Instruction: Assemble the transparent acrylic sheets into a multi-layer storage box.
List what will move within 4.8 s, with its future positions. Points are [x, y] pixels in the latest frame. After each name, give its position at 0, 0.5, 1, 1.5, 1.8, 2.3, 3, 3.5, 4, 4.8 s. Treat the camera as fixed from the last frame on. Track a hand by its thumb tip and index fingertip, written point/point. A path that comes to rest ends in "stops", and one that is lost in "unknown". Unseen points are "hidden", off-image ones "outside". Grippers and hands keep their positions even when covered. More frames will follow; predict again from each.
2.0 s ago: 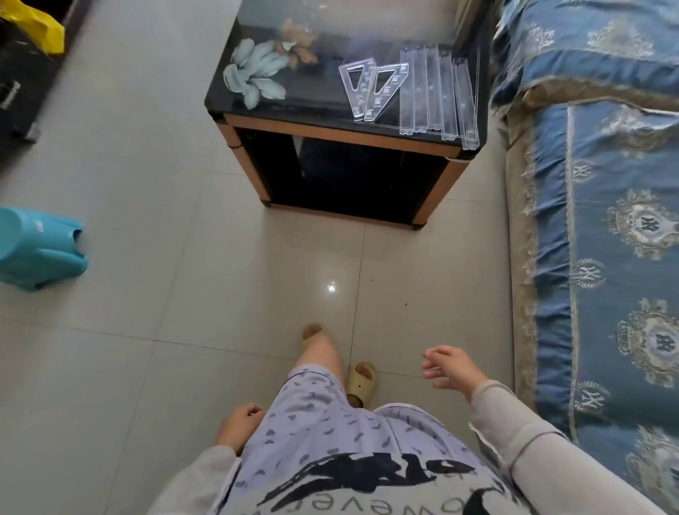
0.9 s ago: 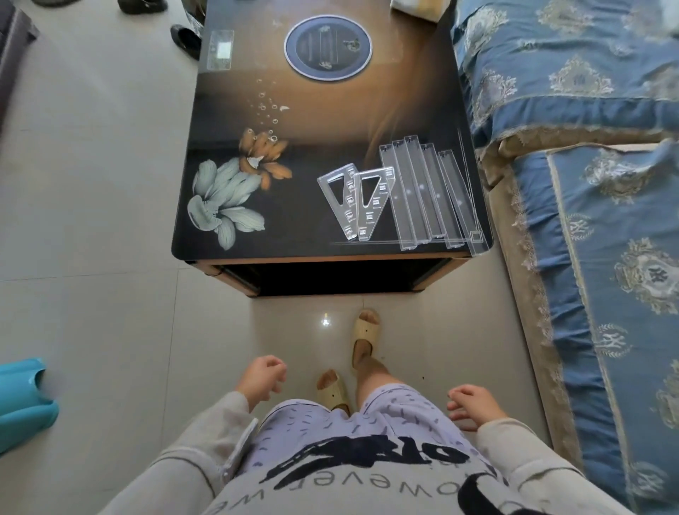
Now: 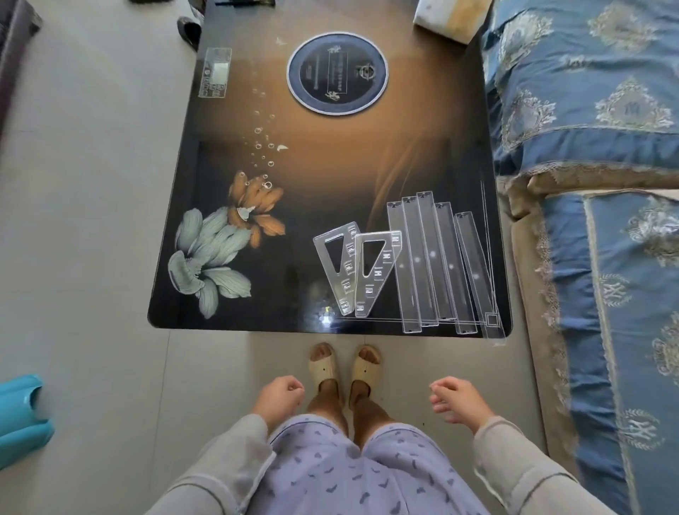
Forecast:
clear triangular acrylic side panel: [338, 262] [338, 262] [343, 249] [327, 261] [323, 268] [310, 261] [270, 260] [271, 256] [271, 255] [260, 257]
long clear acrylic shelf strip: [436, 256] [436, 256] [436, 256] [431, 253] [433, 253] [444, 252] [362, 292] [348, 299] [350, 303] [337, 300]
left hand: [297, 393]/[306, 396] [332, 276]/[333, 270] [354, 259]/[342, 248] [342, 264]/[324, 270] [345, 274]/[318, 279] [317, 273]/[310, 271] [269, 269]/[272, 264] [267, 265]/[272, 261] [272, 266]/[276, 268] [265, 304]/[264, 298]
right hand: [434, 389]/[430, 391] [407, 285]/[400, 283] [420, 278]/[416, 278] [431, 270]/[430, 276] [430, 269]/[429, 278] [439, 273]/[438, 281] [382, 309]/[376, 301] [372, 310]/[359, 290] [374, 314]/[358, 294] [363, 310]/[344, 291]

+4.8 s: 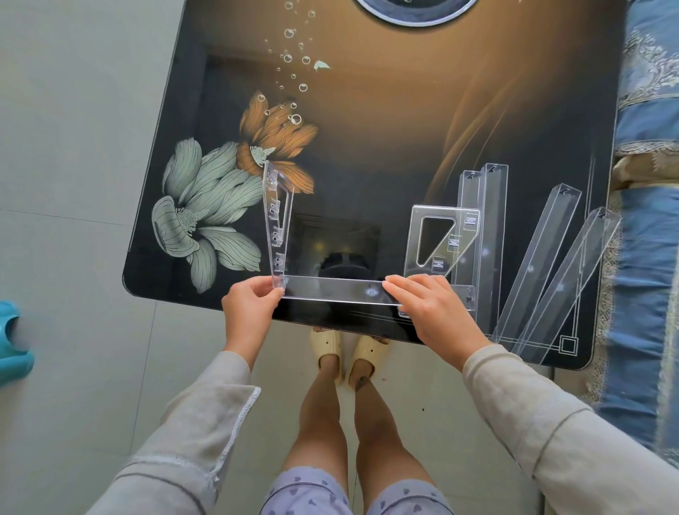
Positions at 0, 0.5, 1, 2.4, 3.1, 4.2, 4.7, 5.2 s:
clear triangular acrylic side panel: [278, 220] [277, 215] [258, 203] [236, 204] [259, 213] stops
clear triangular acrylic side panel: [438, 252] [438, 252] [438, 252] [430, 246] [433, 239] [454, 235] stops
long clear acrylic shelf strip: [373, 292] [371, 288] [354, 278] [320, 285] [322, 288] [335, 291] [339, 290] [349, 288]
long clear acrylic shelf strip: [568, 286] [568, 286] [568, 286] [568, 286] [568, 286] [568, 286] [570, 282] [597, 277]
left hand: [280, 287]/[279, 278] [279, 279]/[276, 275] [279, 281]/[262, 251] [364, 306]/[373, 278] [369, 308]/[376, 281] [386, 313]/[395, 286] [392, 313]/[401, 282] [317, 298]/[313, 272]
right hand: [409, 313]/[390, 286] [408, 310]/[388, 283] [387, 300]/[369, 273] [431, 285]/[427, 288] [423, 274]/[423, 281] [536, 291]/[523, 295] [554, 285]/[577, 287] [575, 290]/[598, 278]

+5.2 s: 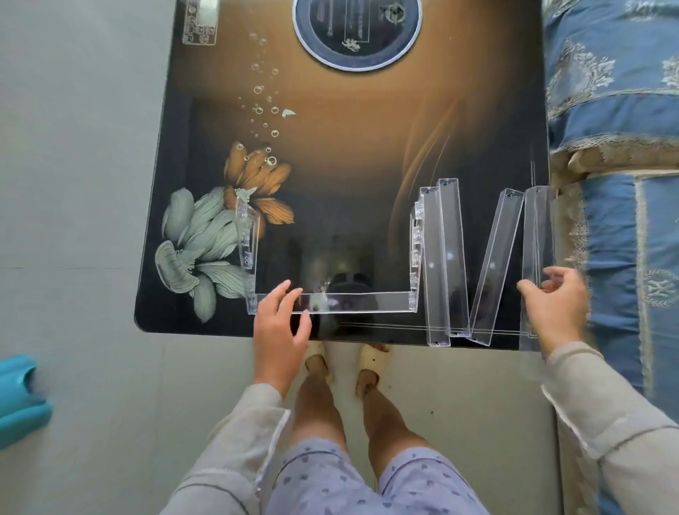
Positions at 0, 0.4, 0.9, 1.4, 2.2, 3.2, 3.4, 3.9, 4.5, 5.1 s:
long clear acrylic shelf strip: [538, 268] [359, 268] [336, 279] stops
left hand: [303, 314]/[298, 292] [247, 287]/[241, 265] [245, 296]/[250, 275] [235, 289]/[250, 275] [237, 285]/[250, 273] [245, 278]/[251, 276] [248, 277]/[252, 275] stops
right hand: [521, 281]/[541, 268] [356, 281]/[350, 251] [332, 288]/[322, 261] [325, 287]/[318, 260] [328, 284]/[321, 257] [328, 285]/[322, 259] [331, 287]/[323, 259] [416, 289]/[417, 289] [424, 276]/[421, 276] [423, 271]/[426, 278]

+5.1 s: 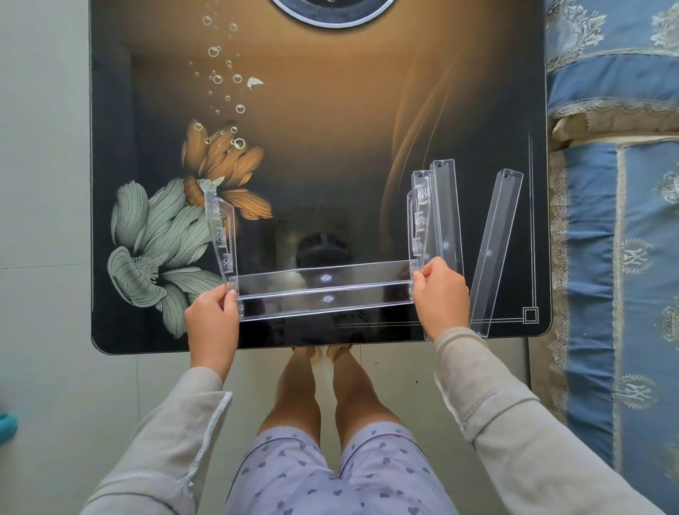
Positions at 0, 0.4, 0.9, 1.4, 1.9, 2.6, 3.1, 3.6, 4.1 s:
long clear acrylic shelf strip: [493, 252] [493, 252] [492, 236] [431, 239] [334, 251] [331, 253] stops
left hand: [227, 290]/[228, 284] [229, 281]/[234, 280] [237, 284]/[236, 272] [230, 276]/[227, 249] [217, 271]/[228, 246] [226, 260]/[230, 247] [231, 250]/[231, 249] stops
right hand: [421, 267]/[424, 273] [418, 271]/[422, 279] [473, 239]/[504, 239] [425, 253]/[436, 214] [334, 269]/[325, 235] [325, 264]/[317, 232] [339, 264]/[342, 225] [426, 260]/[425, 245] [428, 245]/[425, 243]

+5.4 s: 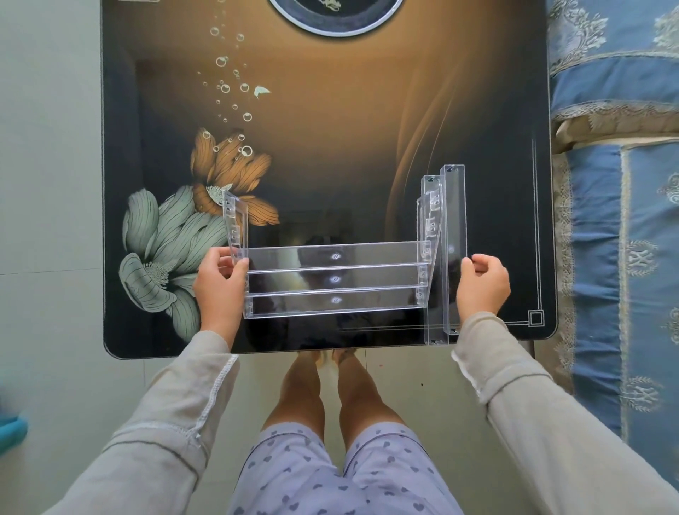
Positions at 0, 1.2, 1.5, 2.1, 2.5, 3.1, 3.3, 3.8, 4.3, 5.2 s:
long clear acrylic shelf strip: [455, 251] [399, 216] [340, 234] [335, 231] stops
left hand: [245, 256]/[243, 253] [221, 256]/[230, 235] [220, 252]/[232, 233] [218, 257]/[232, 230] [218, 253]/[231, 229] [234, 221]/[241, 239] [235, 221]/[242, 239] [235, 222]/[244, 235] [231, 228]/[236, 230] [237, 239]/[236, 232]
right hand: [469, 257]/[472, 255] [405, 237]/[412, 200] [350, 249]/[344, 216] [345, 246]/[339, 214] [345, 243]/[338, 212] [342, 244]/[338, 205] [399, 226]/[411, 203] [438, 228]/[442, 216] [435, 224]/[436, 218] [435, 227]/[433, 226]

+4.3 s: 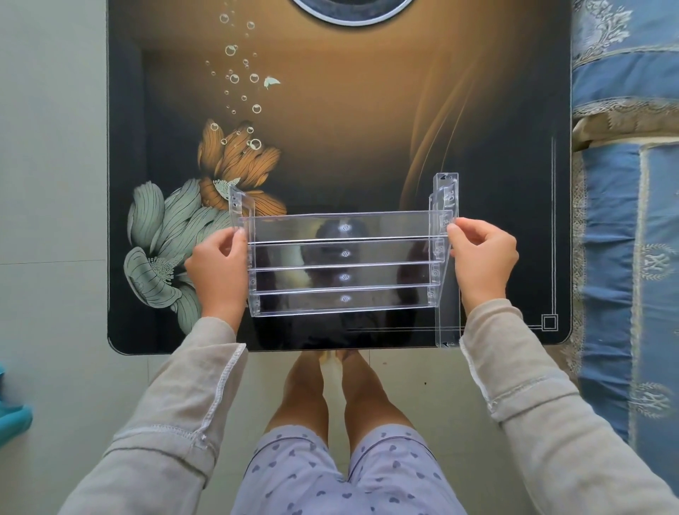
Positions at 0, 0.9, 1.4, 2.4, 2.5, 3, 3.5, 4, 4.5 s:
long clear acrylic shelf strip: [448, 260] [448, 260] [450, 260] [493, 168] [454, 169] [360, 207] [357, 209] stops
left hand: [239, 225]/[244, 226] [245, 235]/[244, 228] [247, 235]/[244, 219] [247, 236]/[244, 210] [241, 233]/[243, 202] [233, 226]/[243, 202] [229, 223]/[245, 202] [230, 222]/[244, 202] [238, 213]/[250, 208]
right hand: [451, 224]/[451, 218] [450, 227]/[448, 226] [448, 256]/[457, 253] [486, 204]/[508, 165] [454, 200]/[466, 153] [358, 223]/[345, 187] [354, 223]/[341, 188] stops

